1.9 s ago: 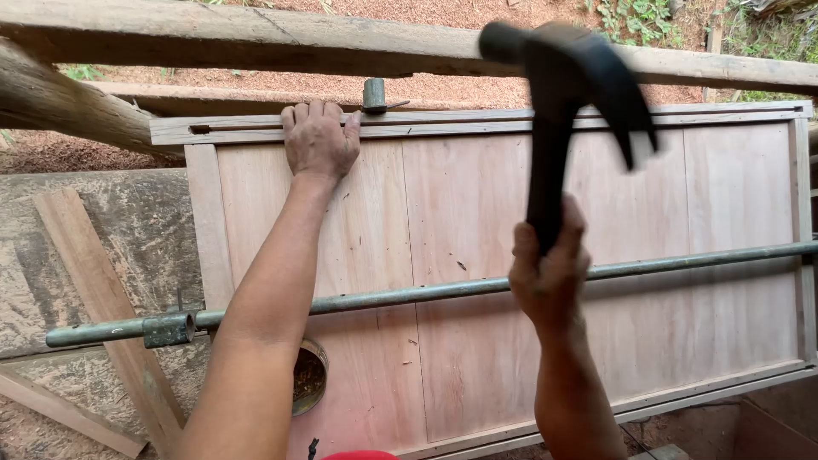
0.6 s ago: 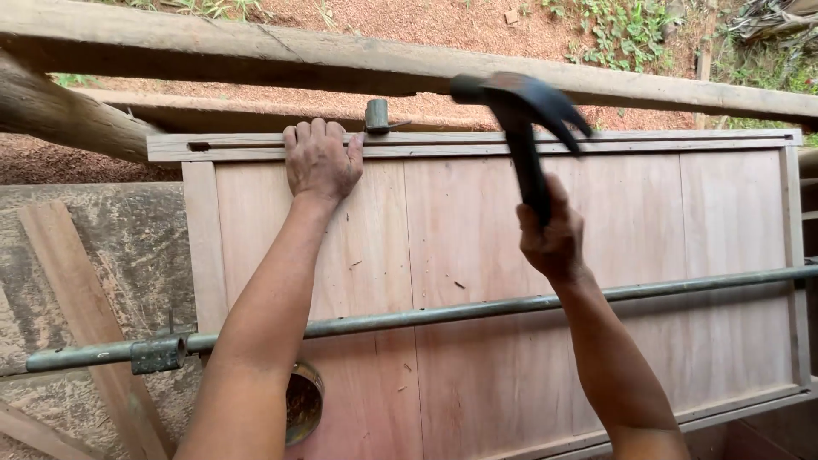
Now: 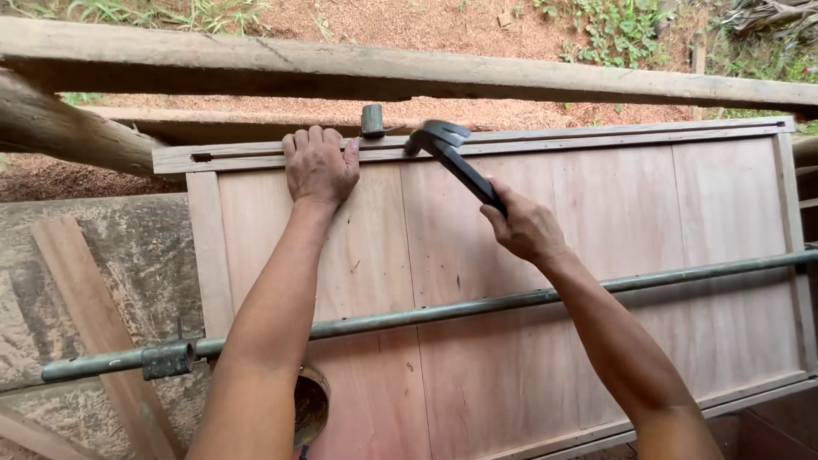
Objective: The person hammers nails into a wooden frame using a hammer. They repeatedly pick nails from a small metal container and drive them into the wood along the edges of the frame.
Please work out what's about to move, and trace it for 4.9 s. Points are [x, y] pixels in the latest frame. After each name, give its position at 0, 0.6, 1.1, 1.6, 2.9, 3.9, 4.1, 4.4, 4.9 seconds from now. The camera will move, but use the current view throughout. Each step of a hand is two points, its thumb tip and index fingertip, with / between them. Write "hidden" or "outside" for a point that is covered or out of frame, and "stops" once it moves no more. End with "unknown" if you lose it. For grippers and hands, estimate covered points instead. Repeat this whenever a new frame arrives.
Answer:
black claw hammer: [458, 164] [531, 282] [532, 453] outside outside outside stops
left hand: [358, 138]/[336, 143] [349, 144]/[338, 120] [306, 434]/[312, 417] [297, 435]/[301, 424] outside/[439, 457] outside outside stops
right hand: [485, 209]/[490, 177] [520, 326]/[521, 317] outside/[530, 455] outside outside outside stops

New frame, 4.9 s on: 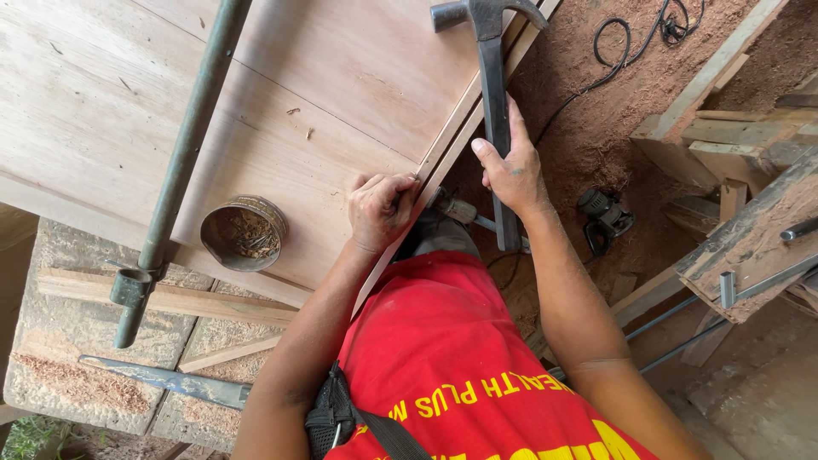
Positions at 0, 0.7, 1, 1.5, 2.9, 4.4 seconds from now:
black claw hammer: [495, 102] [547, 207] [476, 243] [528, 235] [552, 265] [496, 213]
left hand: [414, 183]/[412, 184] [419, 188]/[409, 177] [421, 193]/[410, 181] [414, 201]/[406, 173] [423, 254]/[410, 203] [422, 252]/[407, 201]
right hand: [478, 146]/[506, 90] [502, 284]/[514, 252] [482, 308]/[496, 281] [500, 315]/[512, 292] [522, 323]/[525, 305] [495, 279]/[509, 263]

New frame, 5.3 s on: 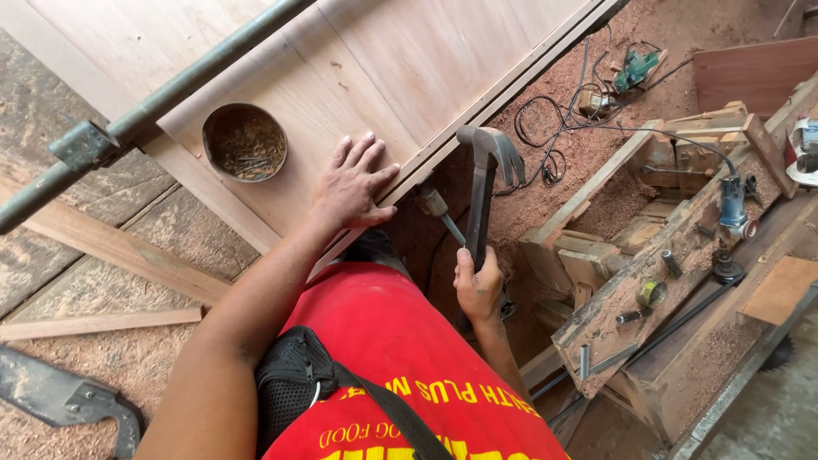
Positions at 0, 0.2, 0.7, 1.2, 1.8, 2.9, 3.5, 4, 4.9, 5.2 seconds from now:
black claw hammer: [482, 192] [477, 196] [450, 202] [475, 169] [473, 126] [464, 82] [466, 80] [472, 88] [473, 78] [473, 74]
left hand: [392, 212]/[393, 167] [392, 211]/[394, 166] [394, 211]/[394, 165] outside outside/[523, 421] [247, 139]/[245, 139] [262, 138]/[277, 124] [261, 134]/[263, 132] [271, 134]/[271, 128] [266, 127]/[273, 126]
right hand: [462, 248]/[463, 254] [457, 252]/[459, 254] [442, 252]/[450, 253] [462, 210]/[462, 221] [466, 169]/[466, 178] [457, 122]/[471, 115] [458, 122]/[470, 115] [463, 135]/[474, 131] [463, 125]/[473, 123] [463, 124]/[473, 124]

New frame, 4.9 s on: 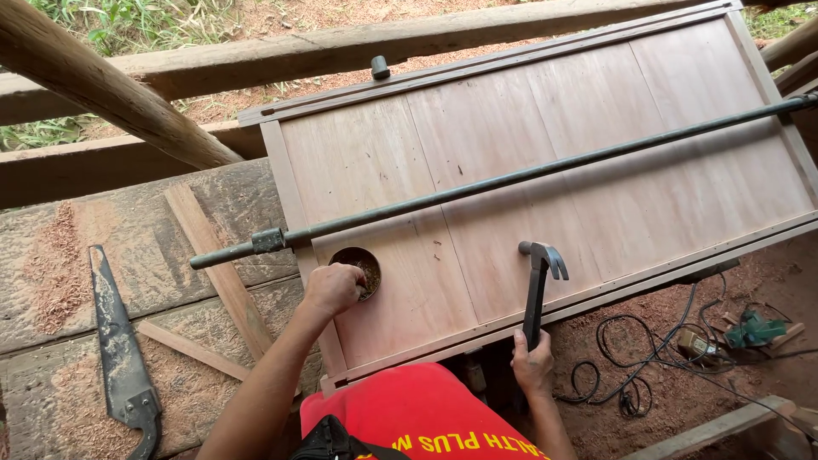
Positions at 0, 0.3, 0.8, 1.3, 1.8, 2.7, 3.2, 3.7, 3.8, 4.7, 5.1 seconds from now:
black claw hammer: [536, 294] [536, 291] [557, 273] [500, 149] [463, 124] [450, 64] [444, 72] [454, 45] [462, 37] [435, 62] [433, 83]
left hand: [359, 291]/[361, 286] [357, 286]/[362, 286] [374, 154]/[373, 152] [400, 80]/[398, 84] [400, 79]/[398, 83] [370, 86]/[369, 77] [357, 82]/[351, 96] stops
right hand: [517, 330]/[530, 330] [518, 329]/[530, 331] [535, 308]/[531, 316] [495, 180]/[494, 187] [463, 149]/[462, 157] [457, 115]/[471, 83] [453, 122]/[464, 91] [454, 111]/[471, 77] [457, 104]/[478, 68] [443, 109]/[457, 75] [444, 126]/[456, 95]

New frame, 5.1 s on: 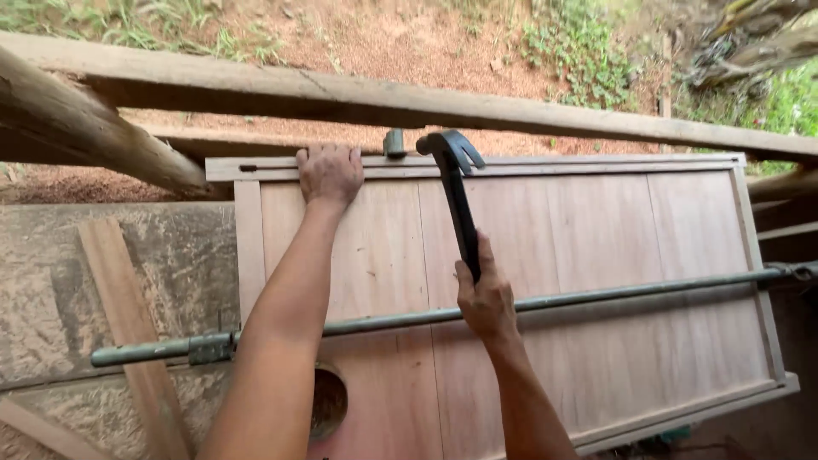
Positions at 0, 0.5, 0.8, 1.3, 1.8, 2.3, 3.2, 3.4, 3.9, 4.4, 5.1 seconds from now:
black claw hammer: [459, 204] [483, 305] [484, 410] [477, 453] [483, 437] outside outside outside outside outside outside
left hand: [358, 150]/[346, 158] [354, 158]/[348, 143] [335, 387]/[334, 386] [290, 401]/[292, 398] [307, 405]/[298, 398] [303, 393]/[309, 388] [322, 455]/[333, 442] outside outside outside outside
right hand: [461, 263]/[483, 228] [477, 359]/[497, 333] [486, 453]/[507, 439] outside outside/[502, 449] outside outside outside outside outside outside

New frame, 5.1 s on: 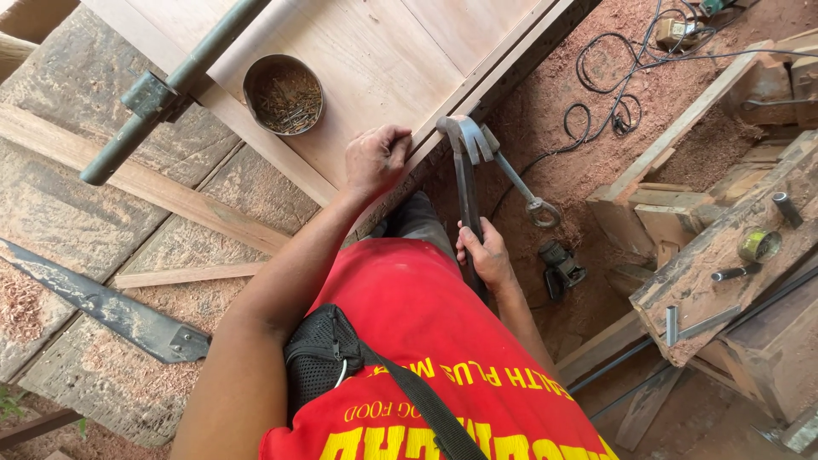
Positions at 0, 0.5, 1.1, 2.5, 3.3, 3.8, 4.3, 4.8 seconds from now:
black claw hammer: [467, 192] [478, 185] [525, 179] [483, 161] [466, 165] [451, 185] [451, 186] [451, 193]
left hand: [408, 138]/[407, 136] [404, 143]/[404, 124] [363, 145]/[368, 130] [335, 191]/[338, 192] [334, 186]/[336, 191] [240, 157]/[237, 149] [293, 79]/[306, 85] [291, 97]/[291, 97]
right hand: [463, 227]/[459, 227] [480, 242]/[498, 213] [506, 247]/[518, 217] [482, 218]/[496, 195] [467, 217]/[484, 194] [455, 226]/[464, 213] [454, 229]/[463, 219] [455, 234]/[467, 223]

